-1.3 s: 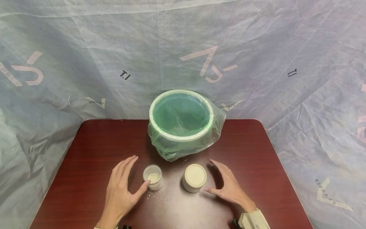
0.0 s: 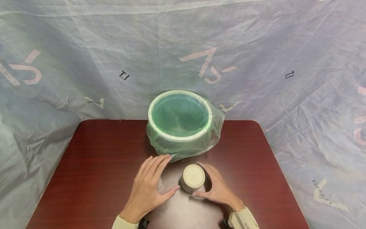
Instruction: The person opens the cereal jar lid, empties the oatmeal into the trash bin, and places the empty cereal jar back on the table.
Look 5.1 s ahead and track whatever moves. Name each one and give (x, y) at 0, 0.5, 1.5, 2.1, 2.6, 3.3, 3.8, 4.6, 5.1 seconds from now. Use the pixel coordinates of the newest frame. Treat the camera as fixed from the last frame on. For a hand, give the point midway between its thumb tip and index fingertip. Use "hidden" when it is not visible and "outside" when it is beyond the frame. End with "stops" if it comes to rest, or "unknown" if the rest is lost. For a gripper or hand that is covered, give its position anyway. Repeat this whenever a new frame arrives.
clear jar of oatmeal: (192, 183) (192, 183) (193, 184) (195, 185) (195, 185) (200, 181) stops
left hand: (175, 172) (185, 176) (197, 177) (200, 176) (199, 176) (195, 173) (193, 172) (195, 173) (199, 175)

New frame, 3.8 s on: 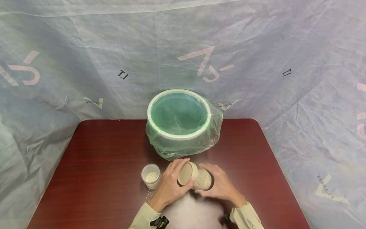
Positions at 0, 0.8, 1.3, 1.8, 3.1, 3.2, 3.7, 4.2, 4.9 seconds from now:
beige round jar lid: (187, 174) (186, 174) (190, 176) (190, 175) (190, 175) (189, 175) (190, 174) (190, 172) (192, 179)
left hand: (193, 170) (195, 172) (198, 174) (199, 173) (198, 172) (198, 172) (199, 169) (199, 167) (203, 177)

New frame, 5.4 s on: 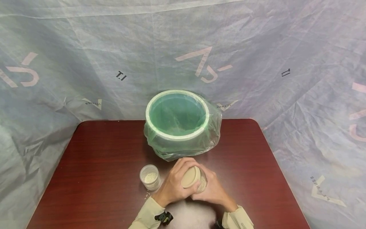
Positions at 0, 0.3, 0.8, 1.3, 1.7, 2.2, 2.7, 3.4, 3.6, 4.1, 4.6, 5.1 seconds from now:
clear jar of oatmeal: (199, 181) (199, 179) (198, 175) (197, 173) (198, 173) (200, 178) (200, 179) (199, 176) (198, 175) stops
beige round jar lid: (190, 177) (190, 174) (190, 169) (190, 167) (190, 167) (192, 174) (192, 176) (191, 171) (190, 170) stops
left hand: (200, 174) (199, 171) (198, 165) (198, 162) (199, 162) (203, 172) (203, 174) (201, 167) (200, 165) (198, 162) (198, 159) (200, 163)
right hand: (191, 180) (191, 178) (190, 173) (190, 172) (191, 172) (193, 177) (192, 178) (190, 174) stops

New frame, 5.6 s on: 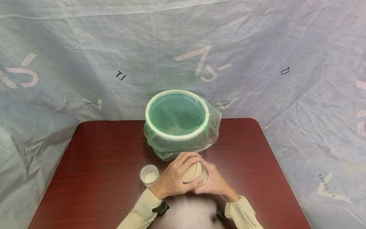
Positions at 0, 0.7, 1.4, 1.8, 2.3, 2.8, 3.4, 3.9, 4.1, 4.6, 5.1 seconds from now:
left hand: (203, 170) (200, 164) (198, 160) (199, 163) (202, 170) (204, 176) (202, 171) (199, 165) (198, 162) (199, 162) (201, 171)
right hand: (192, 175) (191, 171) (190, 169) (191, 169) (193, 173) (193, 179) (192, 175) (189, 171) (189, 169) (190, 169) (192, 174)

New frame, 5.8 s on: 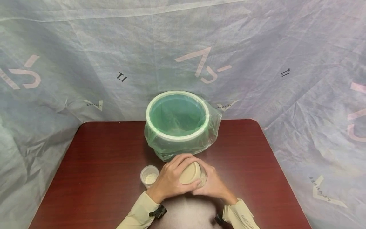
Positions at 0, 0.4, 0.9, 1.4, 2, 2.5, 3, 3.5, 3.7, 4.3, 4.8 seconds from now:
clear jar of oatmeal: (200, 176) (200, 175) (199, 173) (200, 173) (203, 173) (208, 171) (215, 166) (219, 162) (219, 162) stops
left hand: (200, 171) (199, 168) (197, 166) (197, 164) (195, 165) (196, 165) (198, 168) (198, 167) (198, 169) (199, 169) (196, 171)
right hand: (191, 175) (191, 175) (191, 172) (192, 173) (196, 174) (203, 172) (211, 167) (215, 163) (216, 163) stops

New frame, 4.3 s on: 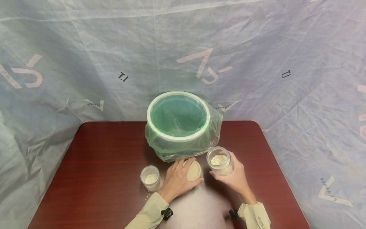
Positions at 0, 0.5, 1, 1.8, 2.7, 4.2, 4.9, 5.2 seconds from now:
left hand: (199, 170) (196, 172) (197, 175) (196, 178) (197, 176) (147, 131) (153, 127) (153, 127)

